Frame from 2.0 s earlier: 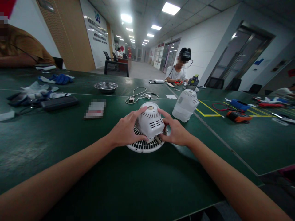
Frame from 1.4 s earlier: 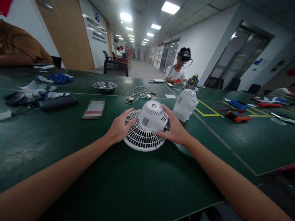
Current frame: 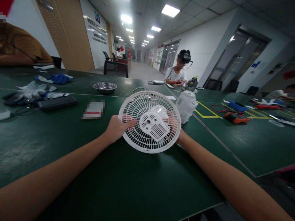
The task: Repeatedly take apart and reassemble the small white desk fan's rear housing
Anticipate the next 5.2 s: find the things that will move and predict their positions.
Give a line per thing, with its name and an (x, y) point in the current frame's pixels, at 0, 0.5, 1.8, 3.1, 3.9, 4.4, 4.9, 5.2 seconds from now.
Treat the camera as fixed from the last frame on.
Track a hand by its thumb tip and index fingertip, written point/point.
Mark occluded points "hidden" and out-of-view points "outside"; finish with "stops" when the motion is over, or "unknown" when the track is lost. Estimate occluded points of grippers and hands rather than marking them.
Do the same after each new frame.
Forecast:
white vented rear motor cover: (161, 117) (185, 105) (179, 98) (194, 98) (169, 111) (162, 111) stops
left hand: (136, 121)/(135, 121) (134, 120)/(132, 120) (133, 121)/(132, 120) (133, 121)/(132, 120) (133, 121)/(132, 120) (133, 120)/(132, 120) (133, 116)/(133, 116) (119, 107)/(127, 116)
right hand: (164, 118)/(164, 110) (174, 115)/(177, 105) (173, 111)/(183, 105) (192, 104)/(201, 99) (166, 116)/(174, 108) (163, 118)/(168, 114) (164, 117)/(156, 114) (167, 118)/(170, 107)

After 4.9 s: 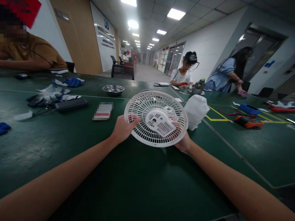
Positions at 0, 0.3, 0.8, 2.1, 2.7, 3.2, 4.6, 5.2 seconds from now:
white fan grille with motor: (156, 119) (159, 121) (147, 135) (148, 136) (147, 139) (146, 147) (145, 149) (151, 141)
white vented rear motor cover: (169, 114) (169, 114) (169, 114) (164, 112) (157, 121) (157, 126) stops
left hand: (141, 118)/(140, 118) (127, 109)/(134, 118) (137, 120)/(139, 122) (140, 121)/(141, 115) (143, 129)/(148, 115) (142, 132)/(150, 121) (150, 138)/(151, 125) (148, 134)/(152, 111)
right hand: (172, 120)/(164, 116) (174, 121)/(177, 110) (161, 137)/(165, 118) (173, 120)/(178, 109) (164, 132)/(167, 112) (165, 138)/(166, 115) (161, 142)/(165, 111) (163, 143)/(165, 115)

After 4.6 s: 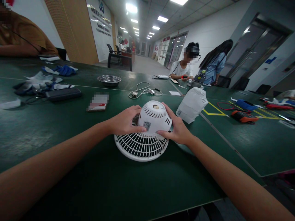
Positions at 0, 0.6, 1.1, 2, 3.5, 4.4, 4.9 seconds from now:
white fan grille with motor: (141, 139) (147, 132) (149, 138) (150, 137) (151, 123) (150, 117) (152, 113)
white vented rear motor cover: (154, 118) (153, 118) (156, 122) (156, 122) (162, 109) (164, 105) (162, 113)
left hand: (146, 129)/(148, 117) (145, 125)/(149, 102) (147, 144)/(152, 101) (149, 143)/(153, 102) (131, 117)/(134, 113) (134, 108)/(136, 110) (138, 115)/(137, 116)
right hand: (158, 133)/(163, 102) (159, 134)/(162, 106) (160, 143)/(164, 105) (163, 142)/(163, 112) (163, 122)/(172, 99) (166, 116)/(162, 112) (166, 113)/(161, 115)

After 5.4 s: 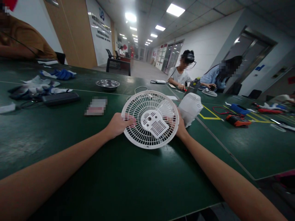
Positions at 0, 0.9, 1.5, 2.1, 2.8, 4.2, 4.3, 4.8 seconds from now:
white vented rear motor cover: (173, 110) (188, 104) (180, 96) (202, 95) (189, 99) (203, 99) (204, 99) (208, 93)

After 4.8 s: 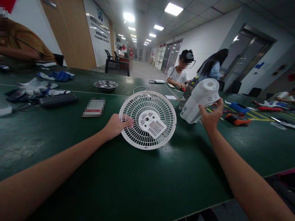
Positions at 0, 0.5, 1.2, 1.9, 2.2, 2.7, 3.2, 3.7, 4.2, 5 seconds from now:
white fan grille with motor: (148, 120) (148, 120) (149, 120) (153, 116) (145, 132) (142, 136) stops
white vented rear motor cover: (206, 93) (169, 112) (164, 110) (164, 110) (164, 110) (164, 110) (165, 111) (170, 109) (171, 109) (172, 108)
left hand: (134, 121)/(133, 123) (134, 121)/(133, 122) (134, 120)/(133, 122) (123, 109)/(130, 115) (126, 109)/(127, 119) (131, 117)/(132, 121) stops
right hand: (199, 106)/(216, 97) (167, 117)/(173, 109) (168, 115)/(167, 114) (168, 118)/(162, 114) (161, 129)/(162, 113) (161, 130)/(160, 114) (167, 120)/(174, 106) (180, 110)/(175, 113) (181, 110)/(175, 113) (171, 117)/(173, 113)

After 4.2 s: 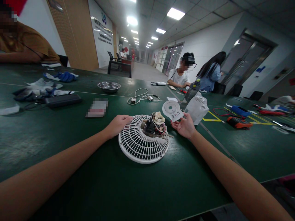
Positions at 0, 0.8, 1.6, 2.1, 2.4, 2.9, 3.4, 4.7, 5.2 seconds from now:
white vented rear motor cover: (173, 110) (174, 110) (171, 112) (170, 111) (171, 110) (170, 109) (170, 109) (183, 112) (181, 110)
right hand: (182, 112)/(177, 115) (173, 119)/(175, 115) (173, 120)/(177, 109) (174, 120)/(178, 108) (171, 120)/(177, 108) (172, 117)/(175, 112) (172, 117)/(175, 113) (189, 111)/(175, 110) unknown

